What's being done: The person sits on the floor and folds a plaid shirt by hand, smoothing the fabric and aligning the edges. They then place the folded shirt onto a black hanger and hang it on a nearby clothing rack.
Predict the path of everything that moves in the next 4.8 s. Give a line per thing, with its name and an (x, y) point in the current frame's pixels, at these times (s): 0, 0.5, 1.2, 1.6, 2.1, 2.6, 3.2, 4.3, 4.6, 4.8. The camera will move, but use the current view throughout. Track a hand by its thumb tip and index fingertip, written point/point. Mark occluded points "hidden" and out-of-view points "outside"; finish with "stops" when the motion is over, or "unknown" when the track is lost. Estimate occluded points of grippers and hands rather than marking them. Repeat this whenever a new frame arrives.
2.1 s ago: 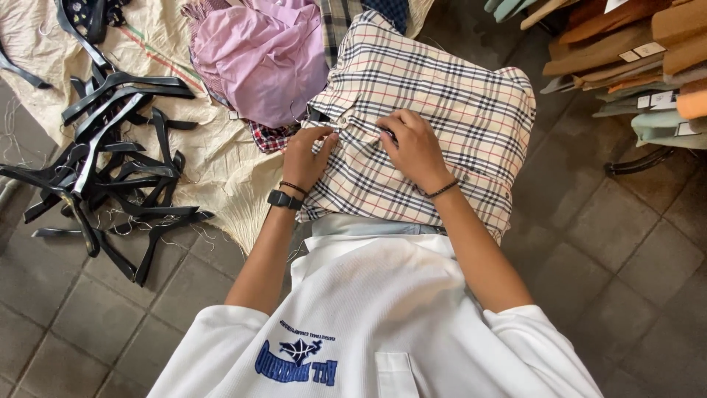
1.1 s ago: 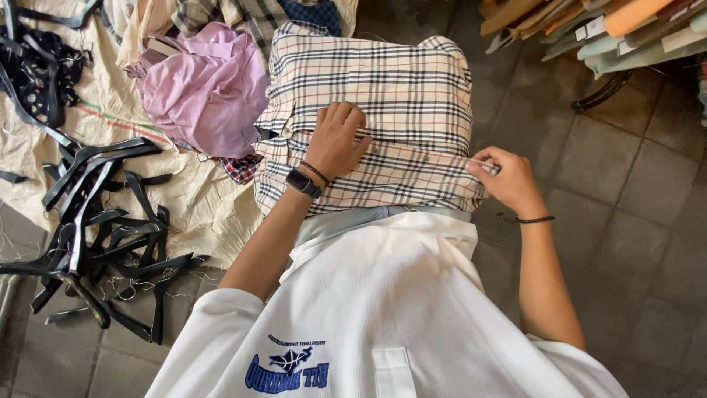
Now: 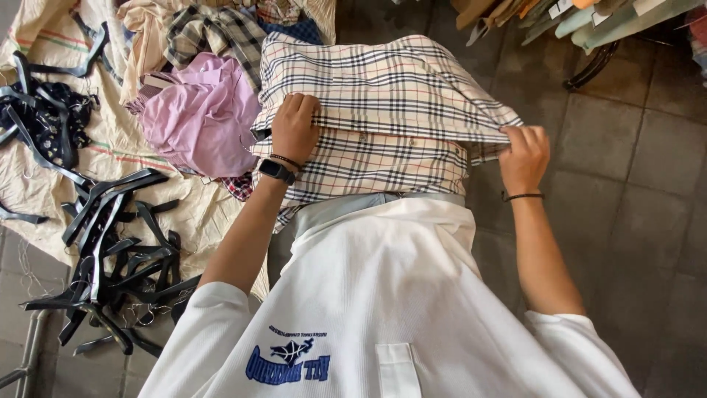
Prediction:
cream plaid shirt: (370, 128) (367, 129) (358, 128) (352, 123) (347, 126) stops
left hand: (309, 123)/(317, 111) (311, 132)/(299, 120) (342, 148)/(341, 134) (355, 153)/(355, 132) (310, 144)/(303, 143) (314, 144)/(312, 140) (307, 140)/(295, 136) (305, 141)/(283, 133) stops
right hand: (516, 138)/(502, 132) (494, 160)/(485, 154) (344, 111)/(337, 106) (347, 110)/(338, 103) (309, 130)/(306, 122) (315, 127)/(316, 126) (315, 125)/(316, 122) (306, 138)/(307, 135) (310, 134)/(306, 132) (311, 134)/(308, 134)

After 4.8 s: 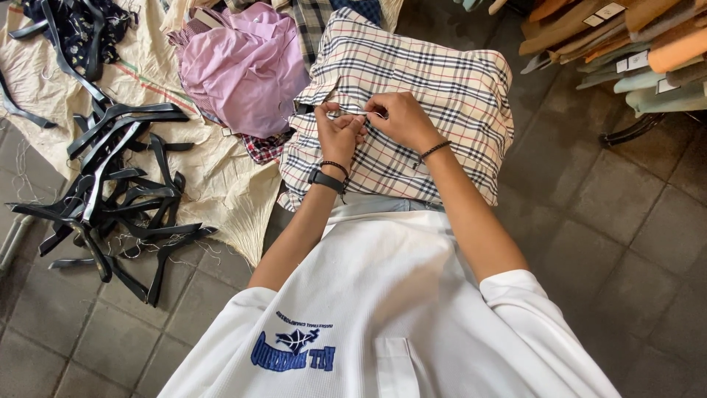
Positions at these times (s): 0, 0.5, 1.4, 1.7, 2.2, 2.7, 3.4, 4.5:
cream plaid shirt: (402, 115) (400, 116) (405, 115) (407, 113) (406, 111) (407, 119) (391, 121) (414, 96)
left hand: (358, 117)/(336, 106) (354, 117)/(338, 108) (359, 120)/(364, 101) (364, 110)/(365, 108) (363, 114)/(365, 109) (302, 102)/(283, 102) (292, 148)/(275, 161) (386, 102)/(381, 101)
right hand: (371, 113)/(367, 112) (367, 116)/(367, 111) (364, 117)/(372, 110) (368, 112)/(371, 103) (367, 113)/(369, 107) (366, 115)/(368, 112) (363, 124)/(366, 122) (426, 105)/(418, 90)

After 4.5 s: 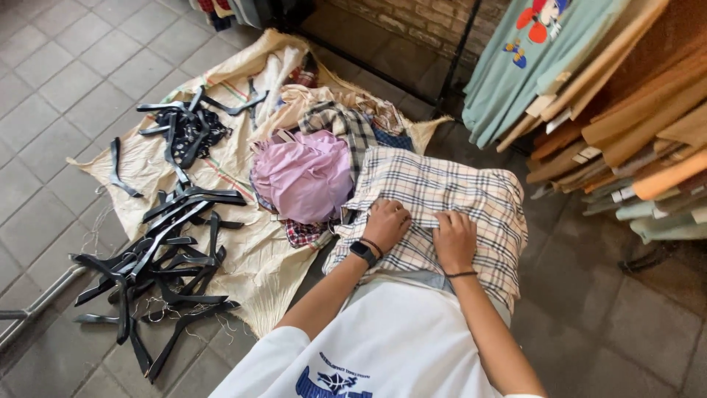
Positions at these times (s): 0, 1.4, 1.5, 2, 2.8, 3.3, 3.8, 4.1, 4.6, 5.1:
cream plaid shirt: (433, 219) (433, 229) (433, 227) (430, 220) (437, 226) (436, 228) (442, 221) (421, 235) stops
left hand: (411, 221)/(407, 219) (422, 241)/(422, 223) (427, 243)/(435, 227) (462, 224)/(469, 223) (522, 260)/(516, 262) (530, 262)/(529, 257) (490, 264)/(498, 245) (343, 225)/(329, 224) (322, 219)/(310, 225) (321, 211)/(308, 220)
right hand: (442, 227)/(436, 215) (503, 276)/(510, 265) (505, 279)/(508, 264) (477, 246)/(479, 224) (615, 262)/(607, 237) (614, 256)/(609, 232) (597, 260)/(614, 250) (497, 286)/(484, 292) (588, 296)/(591, 310) (585, 322)/(600, 324)

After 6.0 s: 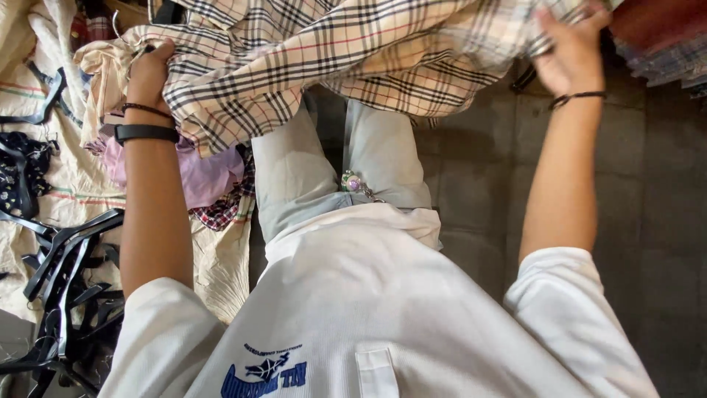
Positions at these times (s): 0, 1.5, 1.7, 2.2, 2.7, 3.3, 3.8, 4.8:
cream plaid shirt: (348, 53) (355, 77) (347, 147) (339, 164) (343, 159) stops
left hand: (166, 48)/(179, 59) (103, 90)/(119, 107) (182, 187)/(192, 195) (218, 200)/(207, 200) (296, 151)/(290, 143) (300, 141)/(301, 131) (309, 144)/(312, 143) (305, 137)/(312, 137)
right hand: (556, 22)/(589, 2) (654, 121)/(647, 111) (572, 203)/(569, 196) (485, 221)/(484, 222) (367, 102)/(353, 98) (458, 74)/(449, 68) (461, 136)/(458, 129) (323, 164)/(323, 164)

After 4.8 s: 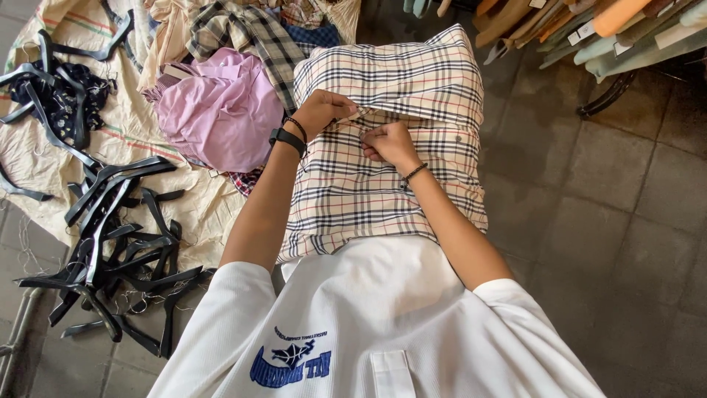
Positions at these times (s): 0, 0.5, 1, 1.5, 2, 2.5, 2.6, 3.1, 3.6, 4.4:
left hand: (351, 107)/(358, 108) (358, 120)/(365, 120) (359, 124)/(364, 123) (362, 128)/(363, 125) (365, 126)/(363, 125) (364, 123)/(364, 123) (364, 123)/(363, 124) (362, 124)/(362, 122) (362, 125)/(361, 125) (372, 123)/(367, 118)
right hand: (366, 139)/(365, 139) (368, 134)/(366, 134) (369, 133)/(366, 134) (371, 130)/(367, 132) (371, 129)/(368, 136) (368, 130)/(366, 136) (369, 129)/(367, 136) (368, 130)/(366, 134) (362, 132)/(364, 140) (451, 82)/(454, 98)

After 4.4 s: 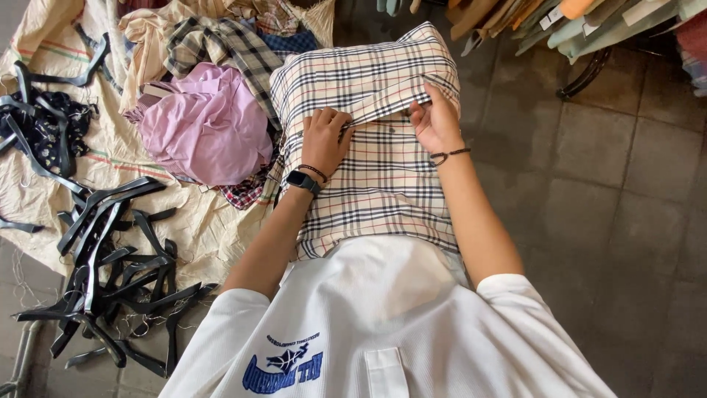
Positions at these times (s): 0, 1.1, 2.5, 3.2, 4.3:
left hand: (354, 127)/(349, 122) (389, 120)/(393, 122) (380, 123)/(382, 129) stops
right hand: (429, 82)/(434, 96) (469, 148)/(466, 144) (386, 141)/(393, 137) (384, 137)/(389, 131) (382, 134)/(389, 129)

